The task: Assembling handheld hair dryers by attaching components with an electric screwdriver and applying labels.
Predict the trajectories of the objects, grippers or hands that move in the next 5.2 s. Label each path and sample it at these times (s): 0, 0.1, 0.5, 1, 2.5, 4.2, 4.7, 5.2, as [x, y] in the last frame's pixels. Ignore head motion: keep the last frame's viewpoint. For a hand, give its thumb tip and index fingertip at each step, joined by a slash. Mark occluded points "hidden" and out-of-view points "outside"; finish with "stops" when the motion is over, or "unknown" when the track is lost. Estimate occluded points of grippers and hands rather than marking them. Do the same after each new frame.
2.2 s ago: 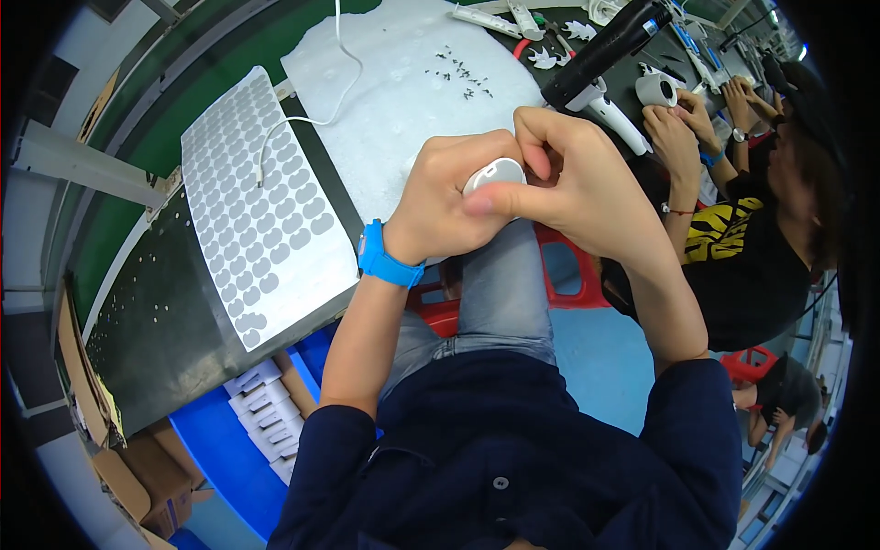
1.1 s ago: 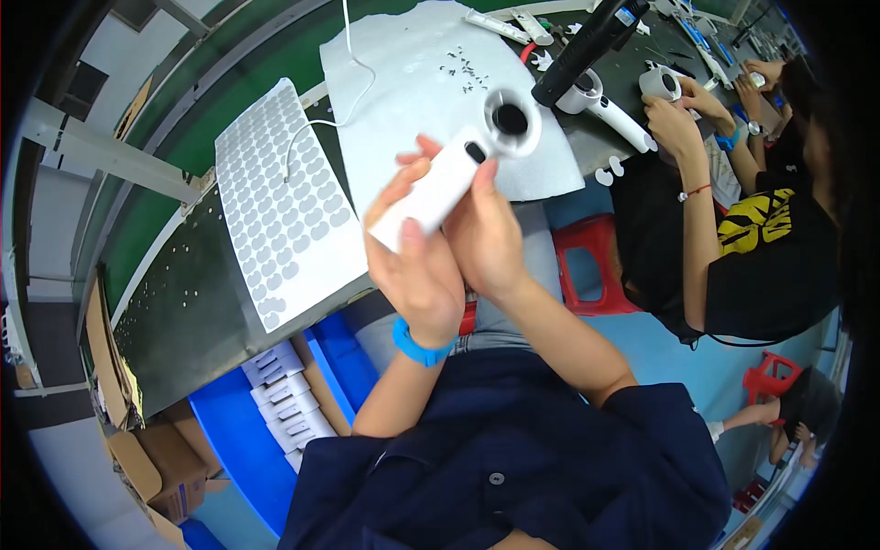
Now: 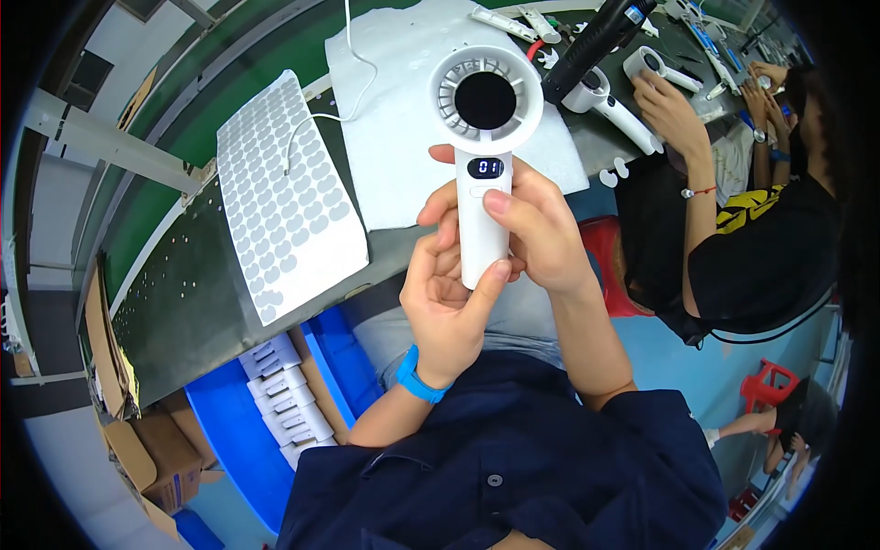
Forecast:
white handheld fan-style dryer: [485, 168] [483, 167] [487, 167] [504, 174] [792, 144] [544, 107] [483, 172] [486, 188]
white charging cable: [344, 120] [344, 120] [344, 120] [344, 120] [344, 120] [406, 138] [424, 199] [418, 160]
left hand: [501, 264]/[467, 224] [502, 266]/[472, 229] [504, 266]/[474, 228] [512, 267]/[479, 225] [356, 201]/[353, 185] [409, 192]/[409, 176] [434, 209]/[437, 189] [436, 221]/[438, 196]

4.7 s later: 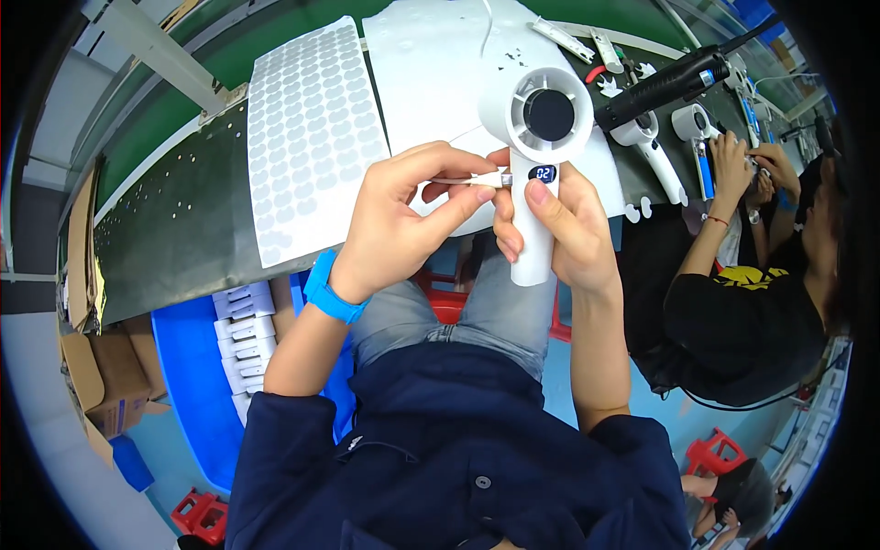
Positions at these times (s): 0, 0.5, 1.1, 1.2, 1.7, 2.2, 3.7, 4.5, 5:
white handheld fan-style dryer: [539, 172] [534, 188] [494, 217] [428, 222] [181, 426] [269, 442] [267, 421] stops
white charging cable: [461, 180] [466, 141] [413, 95] stops
left hand: [480, 192]/[488, 174] [480, 205]/[490, 181] [398, 191]/[396, 122] [404, 239]/[389, 153] [170, 424]/[155, 421] [277, 446]/[255, 446] [305, 399]/[264, 404] [275, 413]/[261, 432] [286, 401]/[273, 427]
right hand: [535, 180]/[497, 157] [564, 174]/[480, 156] [516, 246]/[476, 225] [436, 274]/[425, 224] [411, 303]/[393, 288] [421, 296]/[412, 296] [415, 325]/[412, 322] [414, 326]/[412, 325] [412, 331]/[409, 329]

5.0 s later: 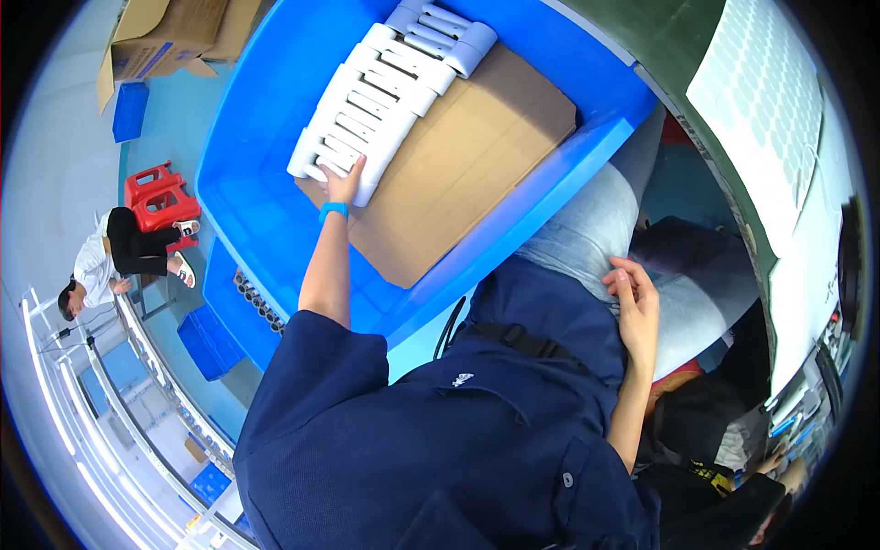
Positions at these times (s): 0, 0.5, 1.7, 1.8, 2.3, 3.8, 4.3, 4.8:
white handheld fan-style dryer: [797, 382] [797, 382] [762, 312] [762, 307] [762, 280] outside outside outside
white charging cable: [829, 202] [829, 202] [829, 202] [829, 202] [829, 202] [821, 194] [812, 156] [814, 163]
left hand: [362, 160]/[316, 171] [357, 182]/[307, 158] unknown
right hand: [618, 273]/[610, 262] [670, 307]/[671, 280] [800, 382]/[808, 382] [803, 382]/[810, 373] [812, 354]/[815, 330] unknown

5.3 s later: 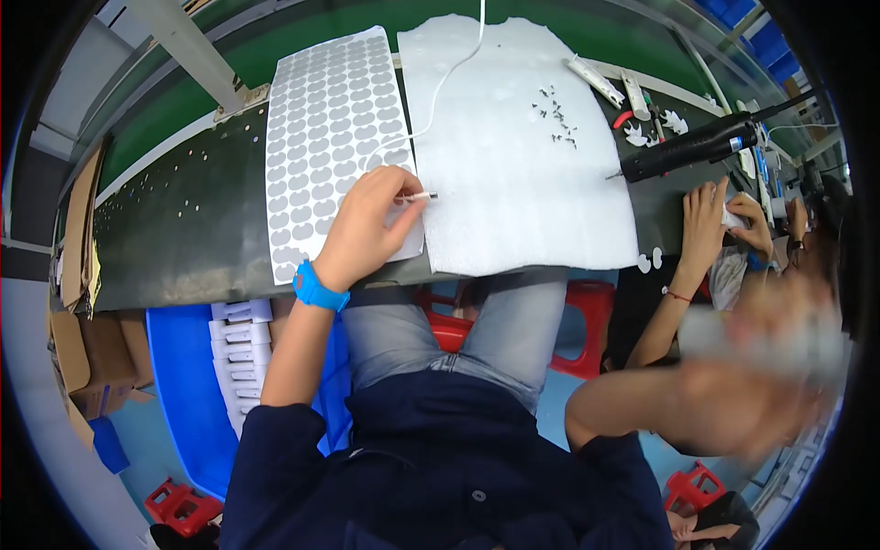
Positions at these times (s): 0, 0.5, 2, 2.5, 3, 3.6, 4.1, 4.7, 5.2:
white handheld fan-style dryer: [777, 344] [789, 341] [530, 220] [520, 224] [488, 232] [508, 211] [507, 175] [522, 93] [522, 91]
white charging cable: [424, 131] [438, 133] [484, 173] [489, 169] [505, 116] [483, 53] stops
left hand: [420, 198]/[415, 190] [430, 202]/[423, 193] [493, 229]/[496, 214] [480, 231]/[492, 216] [412, 228]/[434, 204] [502, 246]/[546, 213] [541, 187]/[526, 141] [523, 111]/[515, 100] [545, 107]/[535, 91]

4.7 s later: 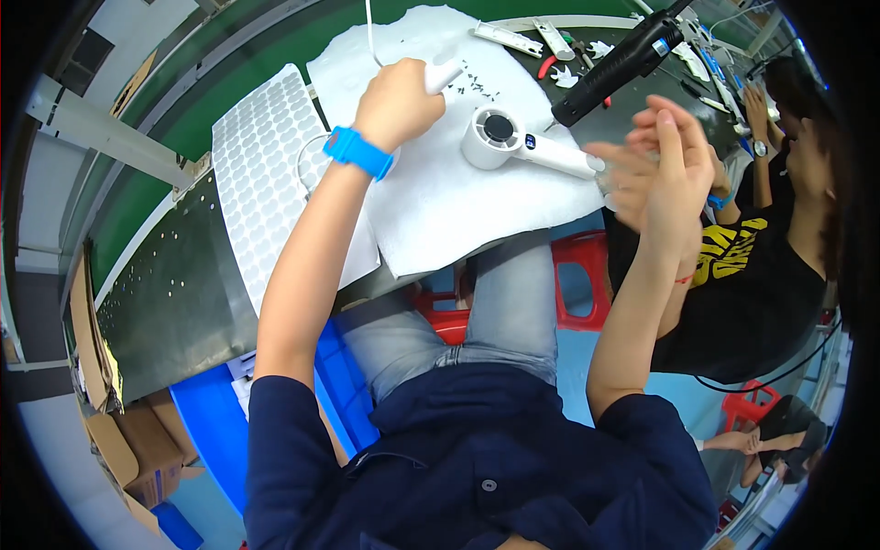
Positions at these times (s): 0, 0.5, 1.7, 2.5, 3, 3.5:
white handheld fan-style dryer: [426, 80] [433, 76] [372, 139] [359, 144] [355, 146] [367, 151]
black electric screwdriver: [616, 69] [616, 69] [663, 47] [525, 21] [494, 5] [488, 2]
left hand: [432, 96]/[424, 89] [460, 83]/[447, 71] [386, 105]/[387, 83] [372, 111]/[359, 95] [367, 108]/[349, 101] [362, 108]/[354, 109]
right hand: [660, 116]/[645, 102] [643, 105]/[641, 94] [639, 27]/[665, 31] [511, 12]/outside outside outside

